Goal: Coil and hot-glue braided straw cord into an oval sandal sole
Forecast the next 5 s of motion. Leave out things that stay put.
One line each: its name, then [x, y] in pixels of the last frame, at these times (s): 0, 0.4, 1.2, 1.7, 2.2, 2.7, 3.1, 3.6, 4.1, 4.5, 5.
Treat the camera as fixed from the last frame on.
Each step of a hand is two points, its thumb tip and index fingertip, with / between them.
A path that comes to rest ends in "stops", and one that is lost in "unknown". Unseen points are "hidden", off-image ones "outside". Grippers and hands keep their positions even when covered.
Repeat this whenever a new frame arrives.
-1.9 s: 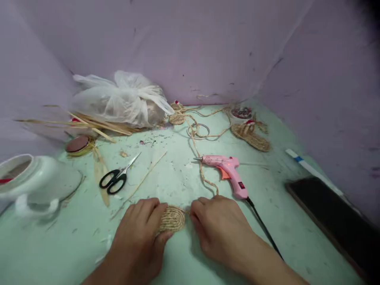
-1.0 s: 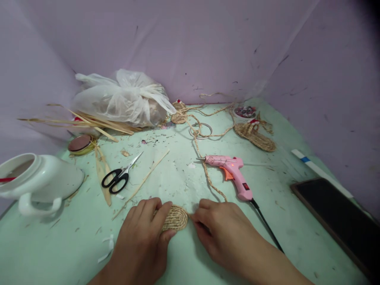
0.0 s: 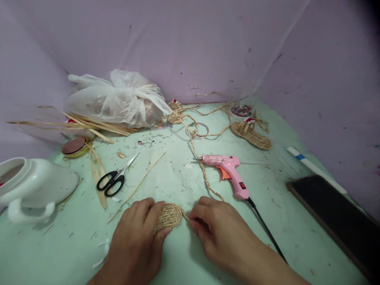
coiled straw sandal sole: [169, 217] [168, 214] [172, 217] [170, 215] [171, 217] [170, 214] [168, 214] [163, 210] [163, 211] [164, 211] [169, 214]
left hand: [163, 222]/[165, 207] [159, 222]/[159, 204] [163, 223]/[165, 207] [162, 223]/[163, 205] [164, 224]/[164, 205] [163, 222]/[162, 204] [164, 223]/[160, 203] [160, 218]/[155, 199] [159, 217]/[156, 200] [161, 217]/[156, 201] [164, 219]/[163, 205]
right hand: [196, 223]/[194, 231] [199, 220]/[195, 222] [197, 221]/[194, 223] [198, 208]/[191, 211] [196, 213]/[192, 220] [196, 219]/[190, 225] [191, 220]/[191, 237] [190, 217]/[188, 231] [189, 217]/[184, 231] [188, 230]/[178, 228] [185, 232]/[182, 238]

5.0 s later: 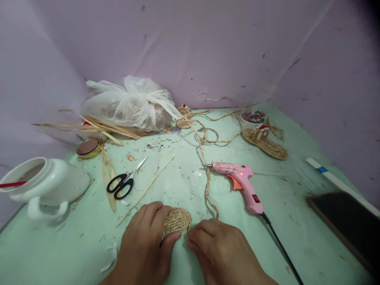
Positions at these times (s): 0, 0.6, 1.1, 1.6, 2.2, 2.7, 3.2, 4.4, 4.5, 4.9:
coiled straw sandal sole: [176, 222] [178, 225] [173, 223] [172, 220] [180, 251] [180, 250] [179, 250] [176, 229] [179, 228] [180, 228]
braided straw cord: [208, 186] [202, 181] [202, 181] [211, 181] [220, 175] [221, 177] [221, 178] [216, 183] stops
left hand: [172, 227]/[171, 212] [170, 235]/[178, 218] [166, 233]/[169, 203] [159, 230]/[167, 193] [159, 254]/[182, 215] [165, 252]/[185, 239] [160, 253]/[183, 232] [171, 231]/[178, 216] [173, 231]/[179, 228] [173, 231]/[180, 226]
right hand: [193, 244]/[190, 249] [185, 234]/[178, 215] [187, 230]/[181, 215] [208, 231]/[198, 202] [217, 206]/[207, 204] [206, 228]/[195, 233] [217, 234]/[192, 235] [210, 231]/[190, 227] [211, 232]/[192, 228] [201, 226]/[194, 233]

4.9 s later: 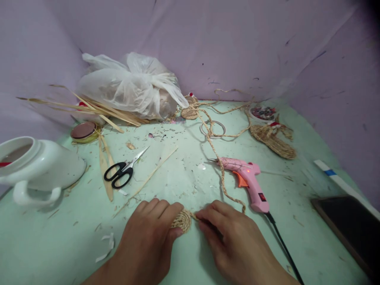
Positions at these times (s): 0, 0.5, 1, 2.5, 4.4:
coiled straw sandal sole: [182, 222] [182, 220] [180, 220] [183, 220] [159, 232]
braided straw cord: [223, 179] [226, 177] [228, 175] [216, 181] [214, 183]
left hand: [175, 224]/[181, 220] [173, 224]/[172, 233] [171, 229]/[177, 233] [168, 219]/[180, 211] [140, 222]/[147, 220]
right hand: [205, 221]/[196, 227] [208, 215]/[199, 217] [207, 216]/[198, 221] [199, 238]/[192, 238] [187, 228]/[182, 200]

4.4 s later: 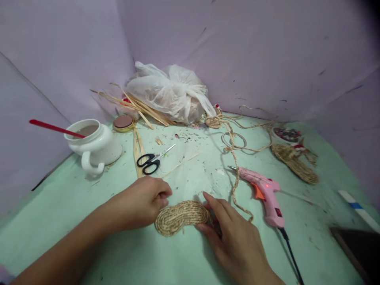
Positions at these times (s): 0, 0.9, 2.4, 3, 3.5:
coiled straw sandal sole: [181, 217] [187, 240] [217, 249] [204, 213] [184, 190]
braided straw cord: [235, 187] [239, 184] [264, 199] [240, 170] [240, 170]
left hand: [168, 204]/[171, 204] [195, 218]/[189, 211] [228, 237]/[213, 239] [207, 199]/[202, 203] [181, 178]/[182, 179]
right hand: [204, 221]/[203, 195] [215, 211]/[208, 210] [218, 217]/[212, 219] [267, 195]/[269, 209] [263, 203]/[264, 202]

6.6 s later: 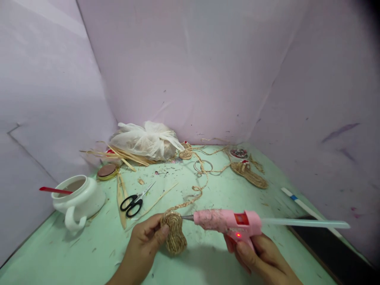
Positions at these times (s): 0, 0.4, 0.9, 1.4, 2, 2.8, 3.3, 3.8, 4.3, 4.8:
pink hot glue gun: [233, 224] [232, 224] [231, 225] [229, 227] [227, 230] stops
left hand: [173, 226]/[176, 225] [172, 225]/[177, 222] [172, 225]/[176, 221] [170, 221]/[174, 215] [169, 220]/[173, 213] [168, 219]/[171, 211] [166, 216]/[170, 209] stops

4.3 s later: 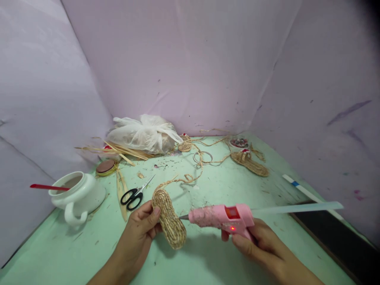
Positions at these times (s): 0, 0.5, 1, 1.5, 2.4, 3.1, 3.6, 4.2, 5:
coiled straw sandal sole: [169, 219] [169, 219] [167, 218] [166, 216] [169, 222] [171, 237] [172, 242] stops
pink hot glue gun: [227, 219] [227, 219] [228, 220] [228, 221] [241, 194] stops
braided straw cord: [192, 180] [192, 180] [192, 180] [192, 180] [192, 180] [192, 180] [192, 171] [193, 174] [195, 177]
left hand: [164, 207]/[168, 199] [165, 207]/[169, 198] [163, 206]/[166, 198] [162, 207]/[164, 198] [165, 209]/[169, 205] [174, 222]/[175, 235] [175, 226]/[174, 244] [175, 229]/[173, 248] [174, 228]/[175, 247]
right hand: [231, 234]/[224, 239] [231, 233]/[226, 239] [233, 233]/[230, 242] [235, 235]/[229, 239] [238, 200]/[244, 212] [188, 201]/[178, 200] [187, 198]/[186, 208] [192, 201]/[183, 205] [195, 208]/[191, 217]

